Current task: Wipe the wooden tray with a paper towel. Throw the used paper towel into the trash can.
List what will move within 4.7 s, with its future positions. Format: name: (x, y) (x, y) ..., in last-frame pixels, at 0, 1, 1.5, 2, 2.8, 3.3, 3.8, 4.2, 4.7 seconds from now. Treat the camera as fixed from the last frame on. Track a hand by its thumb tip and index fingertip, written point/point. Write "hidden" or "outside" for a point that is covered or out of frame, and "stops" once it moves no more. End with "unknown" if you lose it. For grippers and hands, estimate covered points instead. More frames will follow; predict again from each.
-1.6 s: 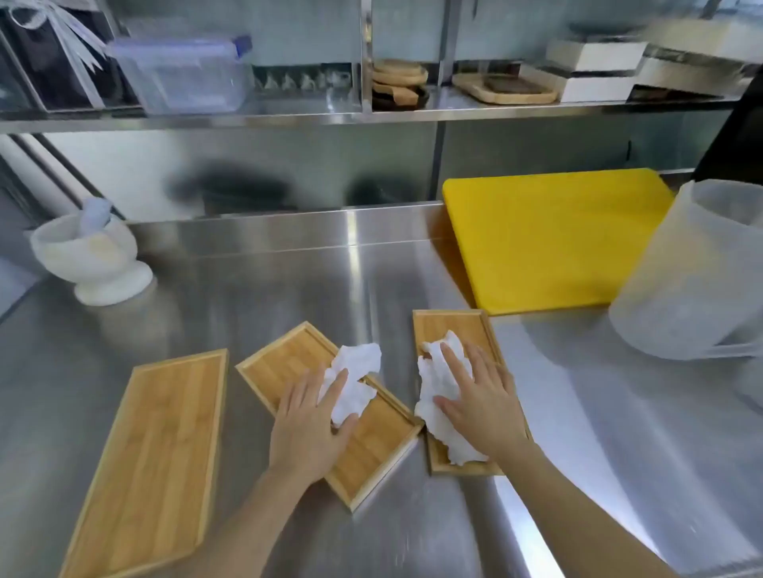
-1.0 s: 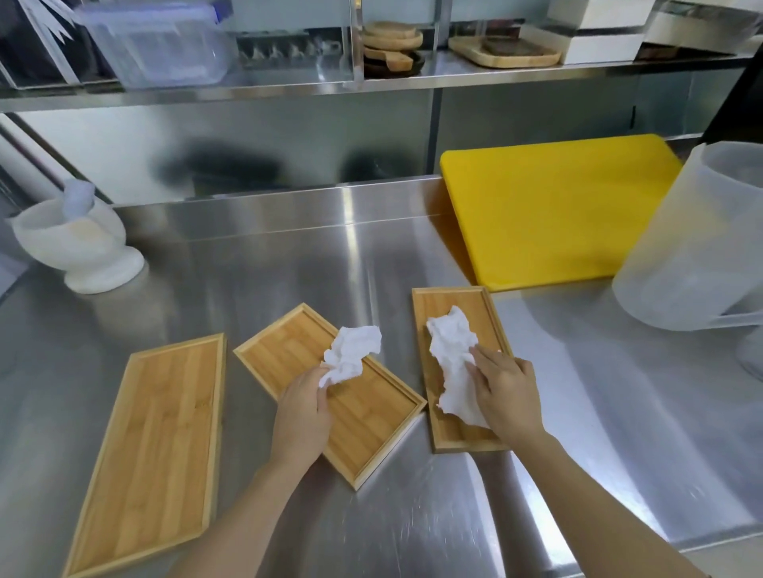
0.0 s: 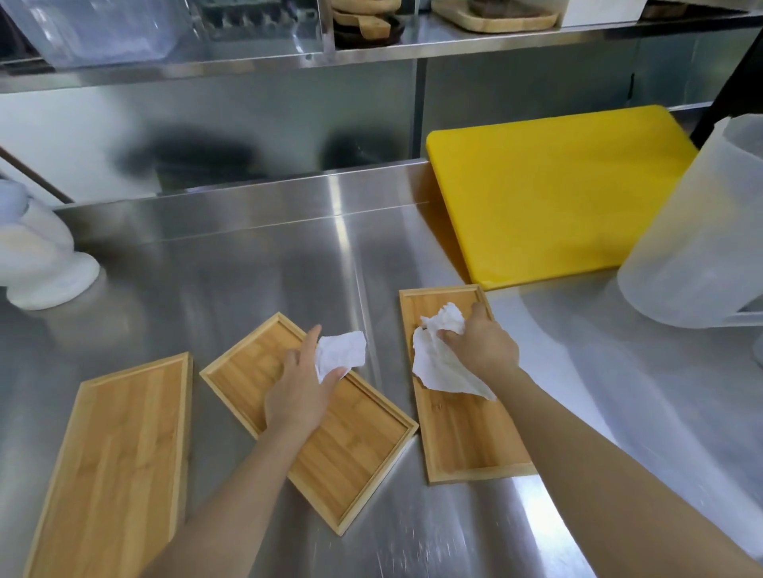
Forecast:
small crumpled white paper towel: (340, 354) (406, 349) (457, 349) (597, 430) outside outside outside outside hidden
crumpled white paper towel: (447, 322) (498, 317) (589, 373) (758, 521) outside outside outside outside hidden
wrinkled white paper towel: (444, 365) (444, 365) (492, 373) (621, 457) outside outside hidden hidden hidden
left hand: (341, 360)/(314, 326) (416, 338)/(404, 330) (469, 364)/(466, 361) (588, 437)/(576, 443) outside outside outside outside outside
right hand: (443, 328)/(470, 312) (498, 320)/(500, 315) (594, 367)/(594, 367) outside/(761, 508) outside outside outside outside outside

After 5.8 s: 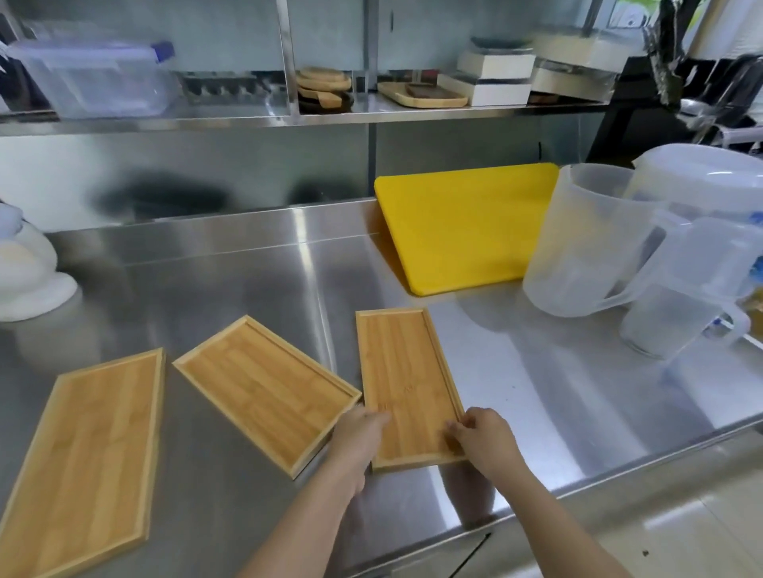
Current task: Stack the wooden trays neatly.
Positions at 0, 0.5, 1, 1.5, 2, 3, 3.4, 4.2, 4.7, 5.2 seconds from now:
rectangular bamboo tray: (409, 384) (417, 385) (329, 364) (274, 373) (269, 380) (272, 376) (272, 377) (327, 424) stops
rectangular bamboo tray: (89, 459) (89, 459) (89, 459) (89, 459) (89, 459) (89, 459) (89, 459) (89, 459) (100, 452) (108, 454)
left hand: (388, 409)/(396, 417) (383, 401)/(382, 404) (296, 390)/(301, 418) (250, 403)/(254, 428) (258, 415)/(251, 436) (287, 413)/(248, 407) (307, 451)/(298, 450) (266, 452)/(233, 441) (53, 527)/outside (32, 523)/(35, 537)
right hand: (451, 421)/(464, 439) (463, 399)/(467, 419) (384, 354)/(395, 379) (326, 344)/(339, 367) (320, 359)/(334, 374) (325, 379)/(320, 359) (352, 405)/(344, 393) (311, 384)/(311, 365) (115, 471)/(136, 439) (115, 468)/(150, 454)

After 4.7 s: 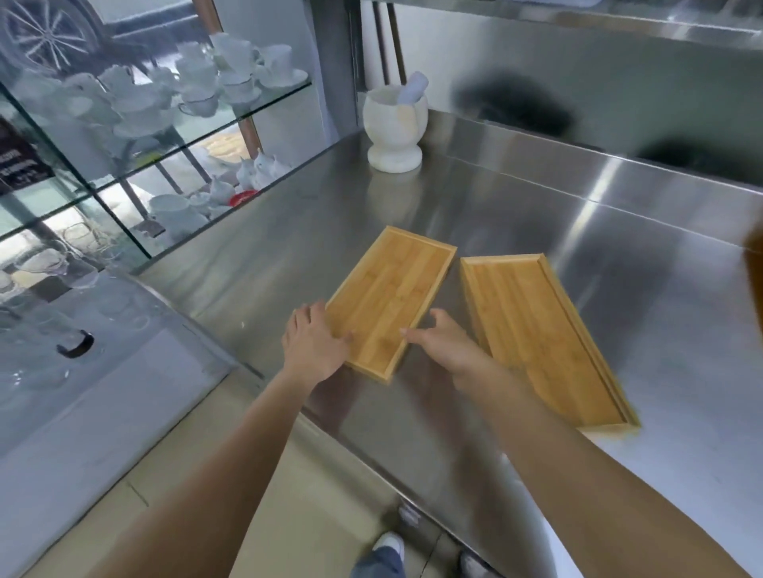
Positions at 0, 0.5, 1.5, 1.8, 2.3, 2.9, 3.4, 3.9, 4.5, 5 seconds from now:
rectangular bamboo tray: (539, 335) (539, 335) (539, 335) (539, 335) (539, 335) (539, 335) (559, 430) (561, 431) (561, 433) (552, 430)
rectangular bamboo tray: (385, 298) (386, 302) (536, 312) (531, 330) stops
left hand: (350, 329)/(320, 301) (342, 316)/(336, 323) (540, 359)/(499, 370) (529, 385)/(508, 397) (523, 377)/(504, 394) (523, 434)/(523, 403) (524, 445)/(526, 421) (523, 430)/(528, 421) (544, 449)/(532, 401) (509, 313)/(509, 329)
right hand: (399, 326)/(415, 310) (395, 320)/(412, 326) (609, 328)/(616, 359) (608, 343)/(629, 377) (604, 351)/(605, 361) (627, 432)/(619, 410) (622, 434)/(625, 410) (628, 431)/(621, 408) (617, 438)/(620, 405) (618, 339)/(589, 350)

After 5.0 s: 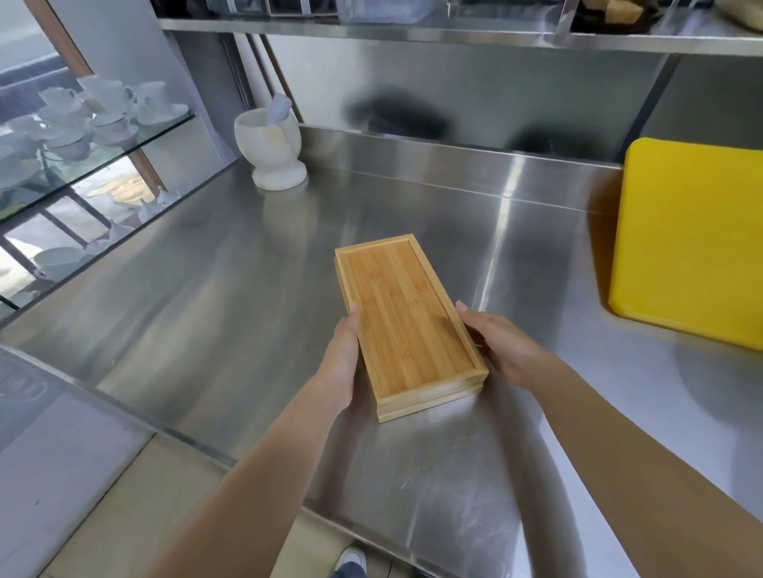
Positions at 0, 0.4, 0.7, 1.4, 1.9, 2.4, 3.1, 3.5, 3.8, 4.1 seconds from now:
rectangular bamboo tray: (429, 399) (432, 405) (433, 408) (432, 394) (435, 399) (427, 385) (418, 384) (416, 388) (421, 397) (416, 391)
rectangular bamboo tray: (429, 408) (431, 408) (430, 409) (429, 393) (431, 396) (423, 381) (416, 386) (415, 391) (420, 401) (415, 395)
rectangular bamboo tray: (405, 313) (404, 316) (407, 316) (409, 305) (411, 309) (405, 299) (404, 297) (405, 300) stops
left hand: (358, 299)/(375, 315) (352, 274)/(358, 285) (352, 274)/(364, 285) (359, 255)/(365, 266) (356, 237)/(368, 253) (365, 298)/(374, 294) (369, 329)/(381, 343) (369, 330)/(371, 338) (378, 353)/(378, 359) (371, 349)/(376, 359)
right hand: (454, 304)/(444, 320) (418, 271)/(415, 291) (422, 275)/(419, 284) (419, 246)/(417, 265) (414, 229)/(416, 247) (449, 286)/(441, 286) (457, 321)/(443, 323) (456, 328)/(444, 329) (452, 344)/(446, 340) (449, 342)/(446, 353)

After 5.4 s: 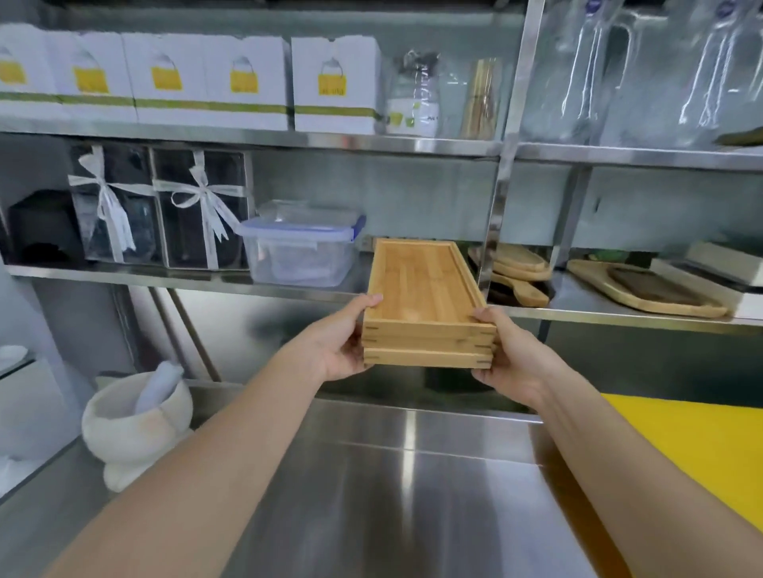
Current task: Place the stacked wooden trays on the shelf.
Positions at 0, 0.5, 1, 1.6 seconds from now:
rectangular bamboo tray: (428, 343) (411, 318) (408, 313) (407, 293)
rectangular bamboo tray: (428, 359) (411, 328) (407, 323) (406, 303)
rectangular bamboo tray: (423, 284) (407, 280) (406, 278) (406, 265)
left hand: (389, 298)/(390, 316) (378, 279)/(382, 295) (379, 322)/(378, 301) (377, 296)/(372, 289)
right hand: (466, 311)/(459, 322) (439, 295)/(434, 303) (436, 327)/(434, 304) (435, 304)/(437, 288)

